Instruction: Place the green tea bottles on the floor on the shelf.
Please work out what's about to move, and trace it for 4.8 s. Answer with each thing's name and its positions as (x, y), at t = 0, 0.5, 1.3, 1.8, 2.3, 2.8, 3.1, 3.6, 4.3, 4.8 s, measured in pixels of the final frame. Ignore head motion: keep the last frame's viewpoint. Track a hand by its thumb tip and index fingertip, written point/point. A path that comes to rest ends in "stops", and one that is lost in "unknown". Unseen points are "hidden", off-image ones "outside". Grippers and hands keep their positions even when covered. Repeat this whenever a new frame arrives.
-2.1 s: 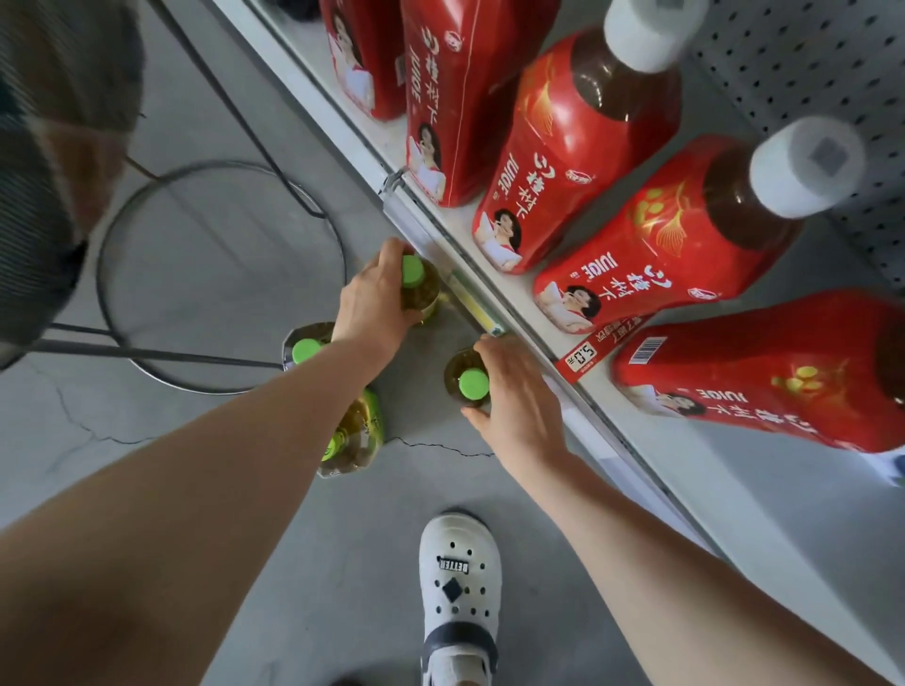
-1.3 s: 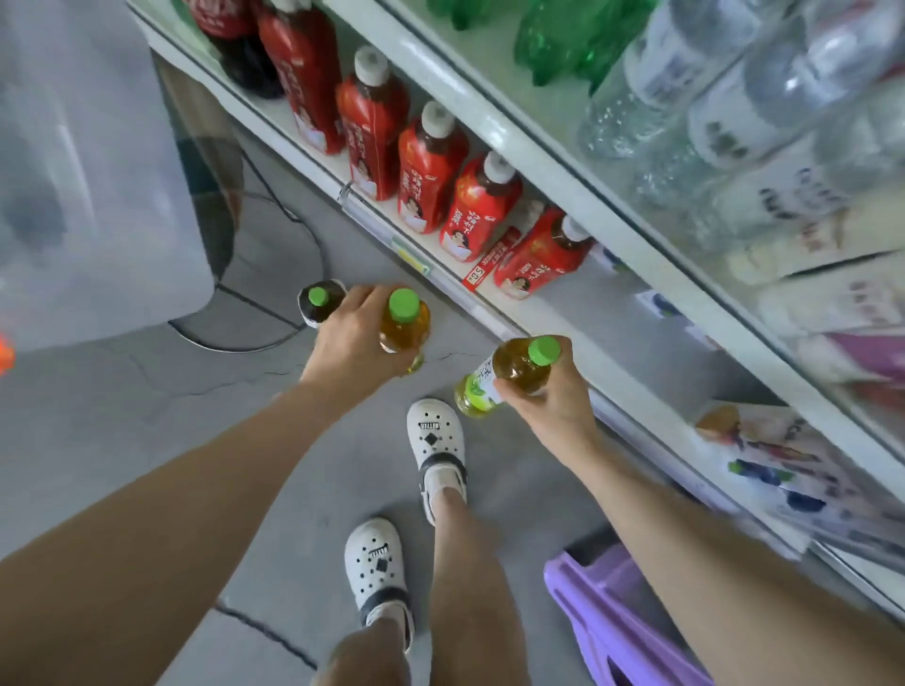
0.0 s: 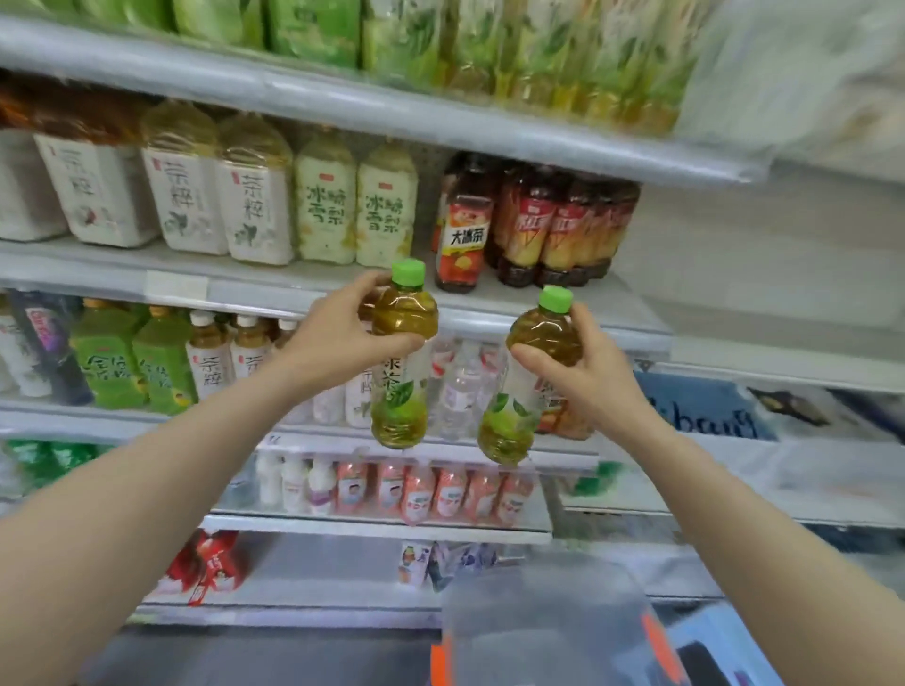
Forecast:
small green tea bottle: (403, 355) (603, 192) (606, 96) (637, 109) (652, 91) (697, 109) (727, 133) outside (772, 46) (765, 48)
small green tea bottle: (530, 376) (761, 204) (754, 29) (738, 54) (718, 59) (768, 27) stops
left hand: (424, 342)/(406, 284) (628, 169)/(583, 115) (646, 46)/(604, 12) (665, 64)/(621, 21) (678, 40)/outside (735, 57)/(684, 14) (776, 70)/(714, 39) (675, 88)/(669, 39) (644, 114)/(715, 36) (641, 114)/(703, 67)
right hand: (517, 350)/(534, 315) (763, 141)/(808, 88) outside (726, 47)/(771, 6) (695, 87)/(730, 71) (691, 126)/(721, 69) (669, 172)/(712, 116) (783, 30)/outside (725, 81)/(775, 44) (725, 88)/(766, 48)

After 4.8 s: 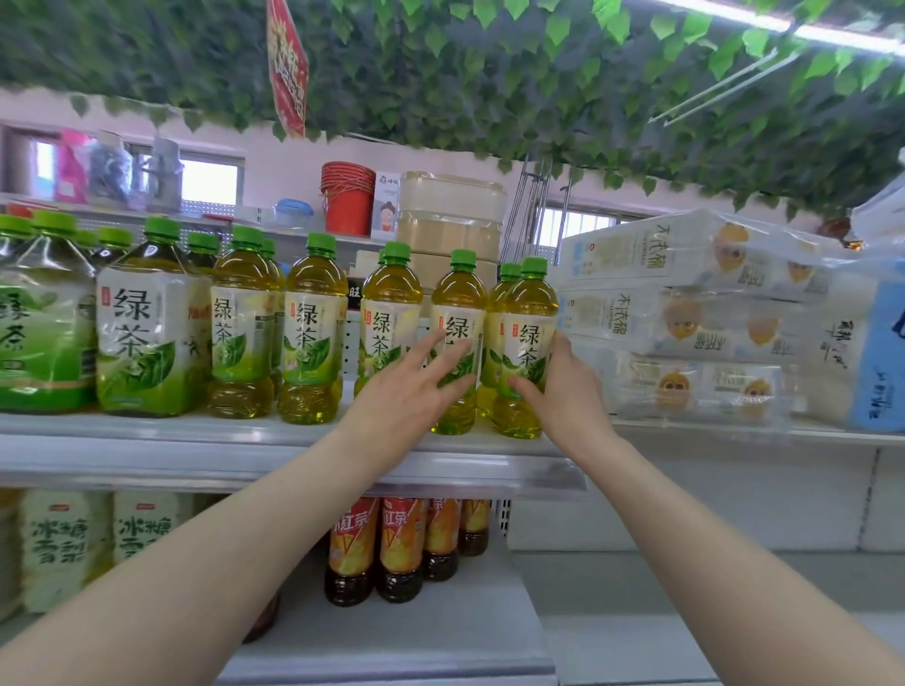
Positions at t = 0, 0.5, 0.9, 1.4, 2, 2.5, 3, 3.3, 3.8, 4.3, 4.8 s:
left hand: (426, 411)/(475, 366) (411, 425)/(443, 368) (344, 494)/(356, 406) outside outside unknown
right hand: (509, 379)/(540, 341) (527, 386)/(551, 324) (485, 473)/(485, 384) outside outside outside outside outside outside outside outside

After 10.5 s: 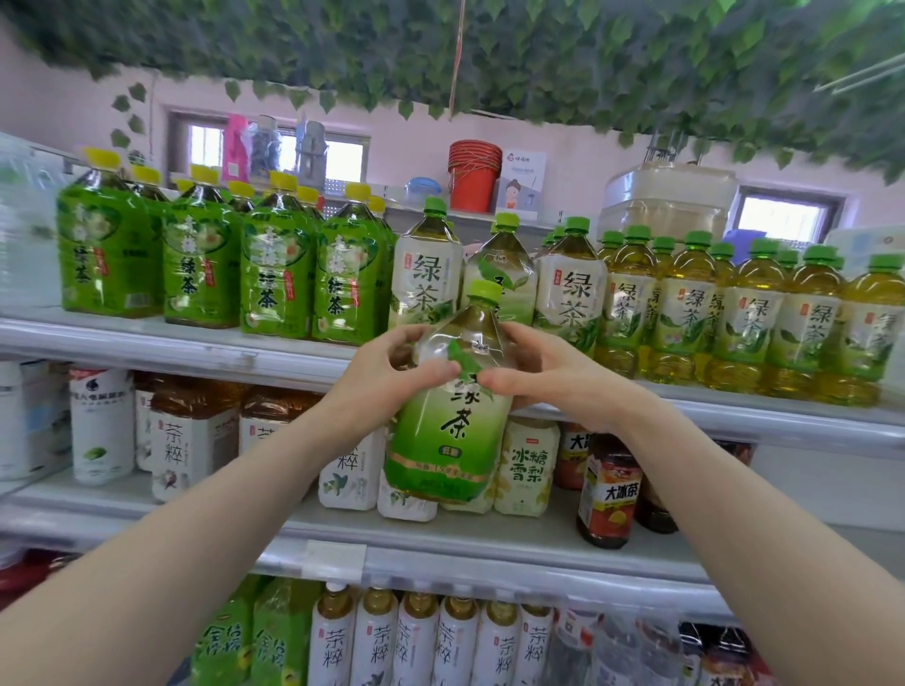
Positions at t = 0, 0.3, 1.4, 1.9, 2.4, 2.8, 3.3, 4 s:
large green tea bottle with green label: (455, 396) (494, 320) (494, 287) (500, 287) (498, 296) stops
left hand: (465, 372)/(441, 331) (450, 290)/(441, 269) (474, 344)/(450, 267) (485, 363)/(460, 272) (465, 345)/(447, 299) (418, 344)/(426, 298) (405, 339)/(428, 295) (438, 338)/(467, 308)
right hand: (480, 382)/(471, 339) (496, 304)/(506, 262) (488, 256)/(502, 234) (481, 231)/(504, 237) (485, 253)/(511, 244) (475, 341)/(504, 254) (480, 339)/(503, 260) (586, 359)/(565, 314)

